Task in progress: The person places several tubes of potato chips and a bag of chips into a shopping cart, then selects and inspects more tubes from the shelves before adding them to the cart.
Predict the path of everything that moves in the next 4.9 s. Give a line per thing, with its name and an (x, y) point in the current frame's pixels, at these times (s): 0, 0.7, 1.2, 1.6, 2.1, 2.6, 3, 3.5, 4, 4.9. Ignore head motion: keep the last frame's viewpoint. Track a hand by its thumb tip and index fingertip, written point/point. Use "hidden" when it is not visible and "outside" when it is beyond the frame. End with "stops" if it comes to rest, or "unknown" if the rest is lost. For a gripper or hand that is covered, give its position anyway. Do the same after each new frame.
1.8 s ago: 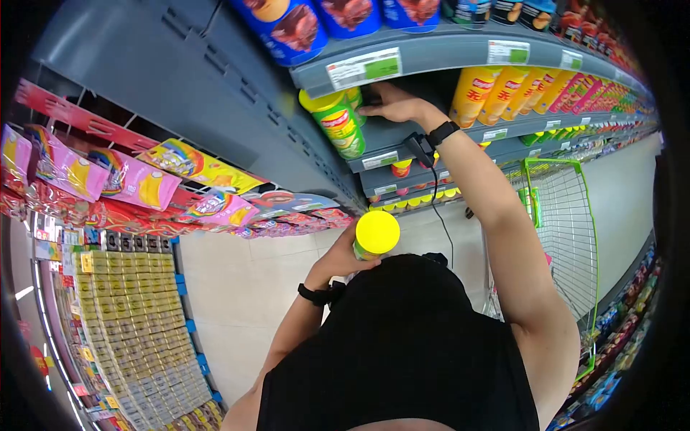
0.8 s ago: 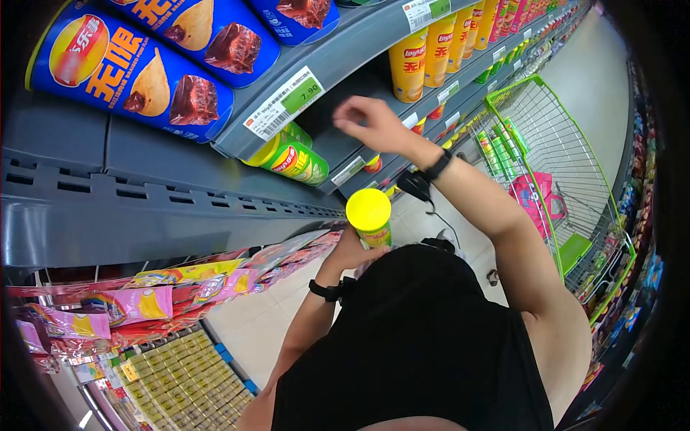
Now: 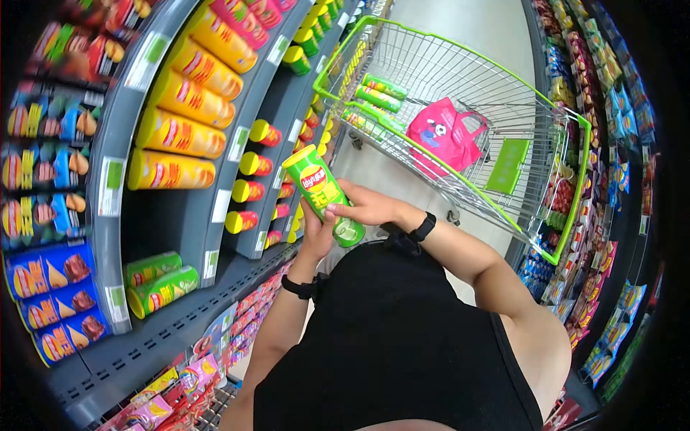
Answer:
green chip tube with yellow lid: (323, 196) (352, 114) (407, 83) (397, 69) (395, 79) stops
left hand: (332, 211)/(318, 188) (342, 135)/(341, 129) (355, 105)/(347, 94) (386, 105)/(379, 98) (383, 108)/(379, 100) (382, 112)/(375, 100) (322, 185)/(317, 179) (293, 234)/(289, 231) (293, 232)/(289, 228) (180, 174)/(144, 183)
right hand: (329, 210)/(322, 187) (353, 135)/(368, 113) (412, 99)/(417, 85) (405, 78)/(411, 70) (406, 89)/(409, 78) (397, 65)/(397, 61) (293, 124)/(280, 102) (175, 159)/(144, 131) (177, 158)/(160, 135) (171, 146)/(144, 133)

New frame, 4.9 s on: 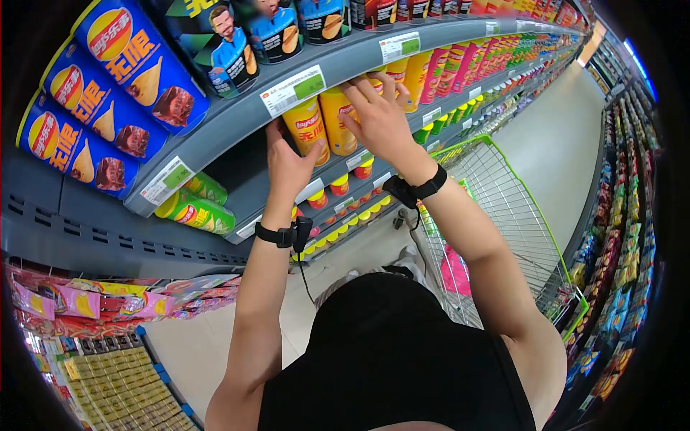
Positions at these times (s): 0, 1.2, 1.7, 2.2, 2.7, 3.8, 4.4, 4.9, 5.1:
yellow Lay's chip tube: (341, 119) (380, 127) (392, 202) (399, 199) (393, 201) (395, 202) (405, 200) (411, 205) (403, 203)
left hand: (321, 140)/(282, 115) (317, 147)/(281, 129) (366, 239)/(386, 210) (394, 242)/(379, 203) (399, 241)/(390, 203) (400, 241)/(386, 208) (404, 239)/(394, 210) (409, 247)/(403, 223) (403, 241)/(389, 217)
right hand: (346, 115)/(341, 85) (384, 141)/(390, 99) (411, 186)/(406, 134) (401, 177)/(400, 162) (414, 169)/(393, 161) (397, 185)/(393, 171) (413, 181)/(414, 167) (428, 182)/(410, 173) (409, 185)/(409, 179)

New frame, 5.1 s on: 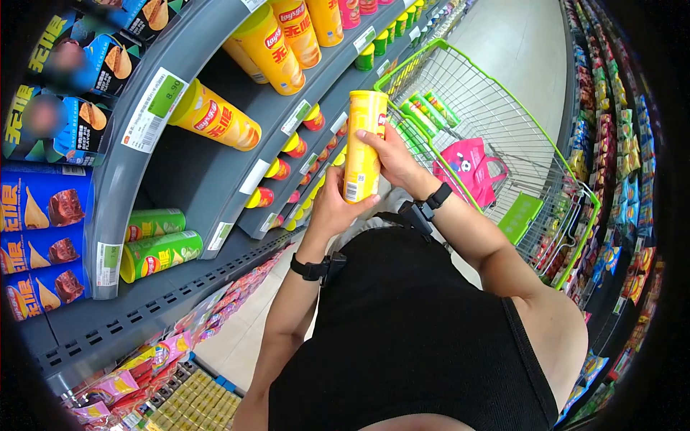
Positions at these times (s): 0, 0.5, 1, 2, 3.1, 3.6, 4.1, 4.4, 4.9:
yellow Lay's chip tube: (364, 148) (373, 144) (394, 116) (431, 182) (426, 172) (425, 168) (431, 175) stops
left hand: (375, 196)/(351, 172) (386, 187)/(378, 164) (413, 151)/(399, 132) (461, 136)/(459, 127) (445, 146)/(443, 142) (444, 145)/(441, 140) (446, 137)/(445, 130) (398, 176)/(395, 168) (349, 214)/(343, 205)
right hand: (357, 131)/(358, 122) (375, 125)/(361, 122) (397, 122)/(391, 117) (437, 189)/(436, 180) (428, 167)/(428, 161) (427, 160)/(427, 155) (440, 145)/(439, 150) (435, 107)/(433, 109) (302, 74)/(289, 29)

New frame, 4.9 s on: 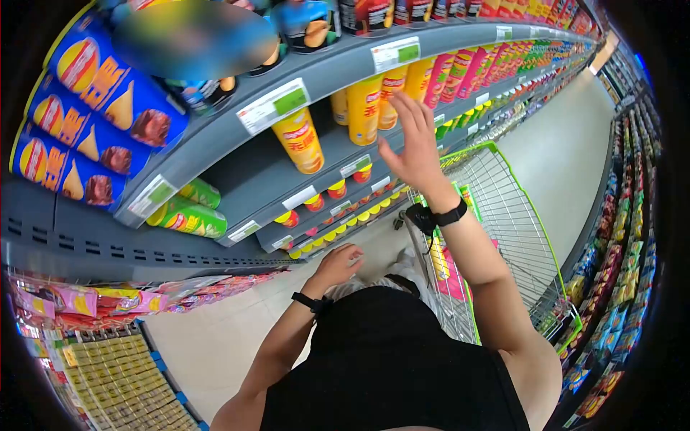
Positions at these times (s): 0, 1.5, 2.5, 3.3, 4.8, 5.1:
yellow Lay's chip tube: (364, 110) (391, 201) (404, 210) (414, 211) (478, 201) (472, 248)
left hand: (362, 263)/(360, 254) (371, 250)/(369, 213) (390, 255)/(385, 216) (400, 260)/(394, 221) (464, 249)/(463, 225) (472, 252)/(477, 231)
right hand: (387, 137)/(394, 100) (394, 177)/(403, 146) (404, 202)/(416, 177) (402, 217)/(418, 191) (476, 229)/(482, 210) (469, 268)/(478, 252)

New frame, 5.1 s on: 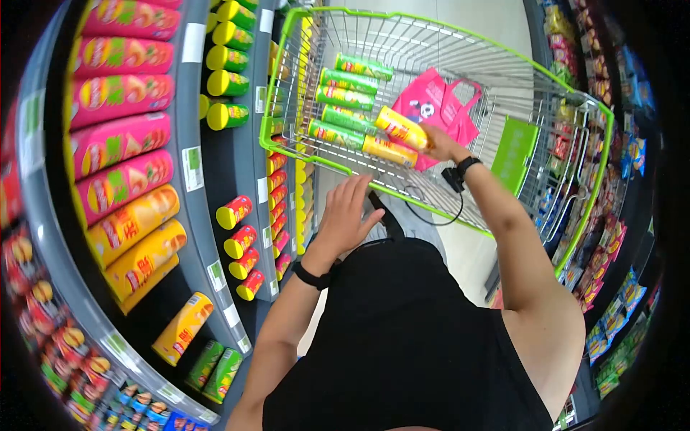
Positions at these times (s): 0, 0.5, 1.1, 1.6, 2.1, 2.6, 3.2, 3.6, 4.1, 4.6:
yellow Lay's chip tube: (404, 129) (400, 134) (391, 136) (391, 139) (393, 133) stops
yellow Lay's chip tube: (151, 284) (151, 284) (151, 284) (151, 284) (151, 284) (151, 284) (151, 284) (163, 293) (171, 309) (228, 312)
left hand: (382, 212)/(368, 176) (388, 189)/(384, 166) (387, 185)/(384, 171) (388, 184)/(384, 171) (389, 185)/(386, 169) (331, 247)/(325, 234) (304, 305)/(297, 297) (307, 314)/(300, 306) (309, 313)/(303, 305) (298, 312)/(285, 298)
right hand: (422, 153)/(416, 124) (420, 142)/(415, 129) (407, 143)/(405, 129) (409, 147)/(408, 135) (402, 132)/(406, 118) (295, 172)/(292, 164) (175, 335)/(144, 336) (157, 317)/(138, 316) (184, 334)/(160, 342) (251, 357)/(216, 339)

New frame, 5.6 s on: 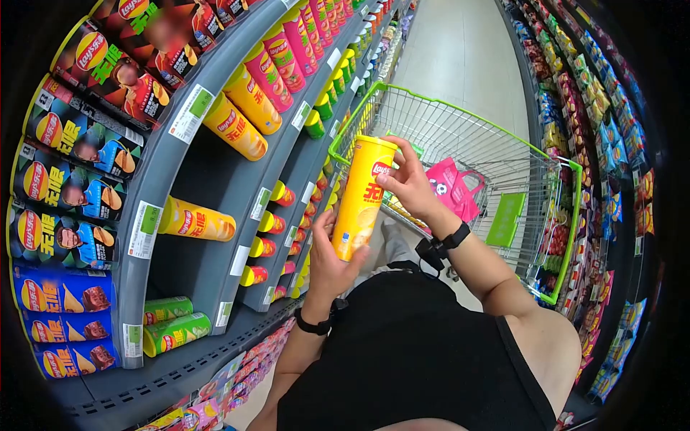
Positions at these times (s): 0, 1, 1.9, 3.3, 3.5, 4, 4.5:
yellow Lay's chip tube: (363, 198) (378, 187) (431, 173) (418, 168) (418, 158) (418, 158) hidden
left hand: (368, 245)/(336, 214) (381, 220)/(374, 208) (424, 186)/(420, 179) (408, 182)/(402, 175) (393, 192)/(386, 181) (341, 229)/(335, 219) (314, 253)/(307, 244)
right hand: (376, 178)/(382, 139) (379, 203)/(375, 180) (442, 182)/(441, 174) (420, 174)/(426, 169) (409, 156)/(413, 158) (285, 148)/(266, 120) (227, 147)/(212, 127)

